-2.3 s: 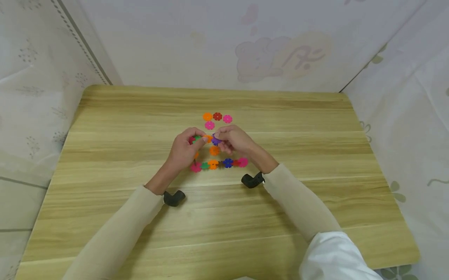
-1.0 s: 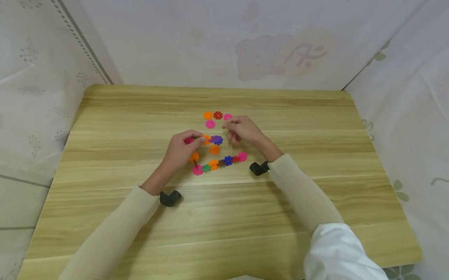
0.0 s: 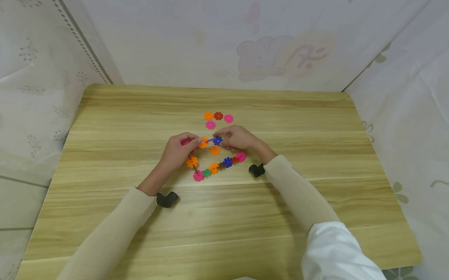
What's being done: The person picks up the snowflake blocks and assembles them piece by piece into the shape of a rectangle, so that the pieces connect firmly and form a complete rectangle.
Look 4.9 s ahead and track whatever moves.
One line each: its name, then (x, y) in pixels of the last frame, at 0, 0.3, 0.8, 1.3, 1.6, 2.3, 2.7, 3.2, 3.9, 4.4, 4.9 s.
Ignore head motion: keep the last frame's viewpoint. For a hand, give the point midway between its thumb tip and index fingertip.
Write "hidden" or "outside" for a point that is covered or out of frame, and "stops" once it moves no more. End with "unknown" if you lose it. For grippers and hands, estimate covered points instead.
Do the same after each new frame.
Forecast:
right hand: (211, 141) (213, 142) (215, 140) (217, 136) (216, 137) (215, 139) (216, 141) (216, 141) (216, 137) (215, 128) (214, 116)

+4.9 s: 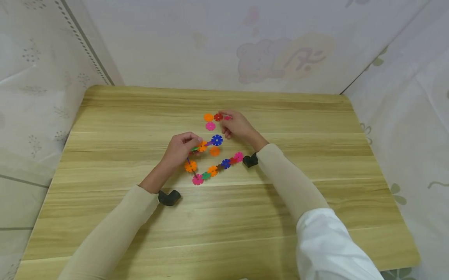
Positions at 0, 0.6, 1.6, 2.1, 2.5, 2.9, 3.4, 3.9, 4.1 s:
red snowflake block: (218, 117) (218, 117) (223, 123) (228, 128) (230, 130) (227, 132) (223, 132) (220, 134) (220, 136)
left hand: (197, 142) (197, 142) (200, 139) (206, 141) stops
right hand: (214, 117) (213, 115) (218, 125) (223, 130) (225, 132) (221, 131) (217, 131) (214, 131) (213, 131)

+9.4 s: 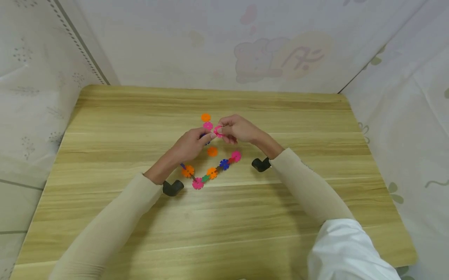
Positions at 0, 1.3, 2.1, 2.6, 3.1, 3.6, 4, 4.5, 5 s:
multicolored snowflake block frame: (209, 173) (213, 174) (215, 177) (214, 177) (214, 176) (214, 177) (214, 178) (219, 178) (220, 178)
blue snowflake block: (207, 143) (203, 144) (199, 152) (199, 153) (198, 152) (197, 152) (195, 151) stops
pink snowflake block: (218, 131) (213, 130) (207, 136) (209, 138) (208, 137) (207, 139) (203, 136) (197, 134) (199, 133)
orange snowflake block: (206, 117) (206, 117) (205, 118) (204, 118) (210, 117) (216, 116) (215, 120) (214, 127) (209, 135)
left hand: (205, 139) (203, 135) (199, 138) (201, 141) (201, 140) (201, 138) (196, 135) (189, 133) (191, 133)
right hand: (214, 133) (206, 114) (199, 116) (199, 117) (206, 119) (211, 118) (210, 123) (211, 131) (205, 139)

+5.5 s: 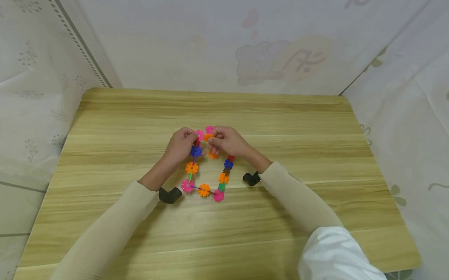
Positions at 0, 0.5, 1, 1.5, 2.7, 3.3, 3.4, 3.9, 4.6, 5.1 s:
multicolored snowflake block frame: (222, 179) (227, 178) (232, 171) (233, 169) (233, 169) (235, 170) stops
blue snowflake block: (196, 151) (198, 152) (199, 155) (200, 159) stops
red snowflake block: (198, 143) (199, 144) (198, 146) (199, 152) stops
pink snowflake block: (200, 135) (201, 137) (198, 138) (198, 143) (199, 146) (200, 146) (199, 145) stops
pink snowflake block: (210, 130) (210, 130) (210, 130) (210, 130) (209, 130) (214, 130) (214, 130) (225, 117) (220, 139) (217, 142)
left hand: (192, 135) (191, 138) (192, 137) (191, 141) (194, 143) (195, 143) (195, 143) (196, 144) (198, 141) (201, 140)
right hand: (205, 142) (203, 143) (203, 137) (210, 124) (203, 129) (207, 133) (209, 132) (219, 117) (214, 139) (212, 142)

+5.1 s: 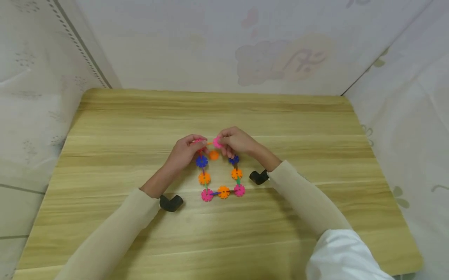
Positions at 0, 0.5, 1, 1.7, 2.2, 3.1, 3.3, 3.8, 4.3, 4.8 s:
multicolored snowflake block frame: (236, 174) (237, 175) (237, 175) (236, 174) (236, 174) (236, 174) (236, 173) (236, 174) (236, 174) (235, 192)
blue snowflake block: (202, 162) (202, 161) (203, 162) (201, 162) (201, 162) (202, 162) (202, 163) (200, 164) (200, 164) (202, 179)
pink snowflake block: (199, 143) (199, 142) (200, 142) (198, 143) (198, 144) (199, 143) (199, 144) (197, 144) (198, 144) (203, 158)
pink snowflake block: (217, 143) (217, 144) (218, 145) (217, 145) (216, 146) (216, 145) (216, 146) (214, 145) (216, 146) (222, 163)
left hand: (202, 141) (203, 142) (203, 143) (204, 145) (204, 144) (205, 144) (205, 145) (203, 145) (204, 146) (209, 163)

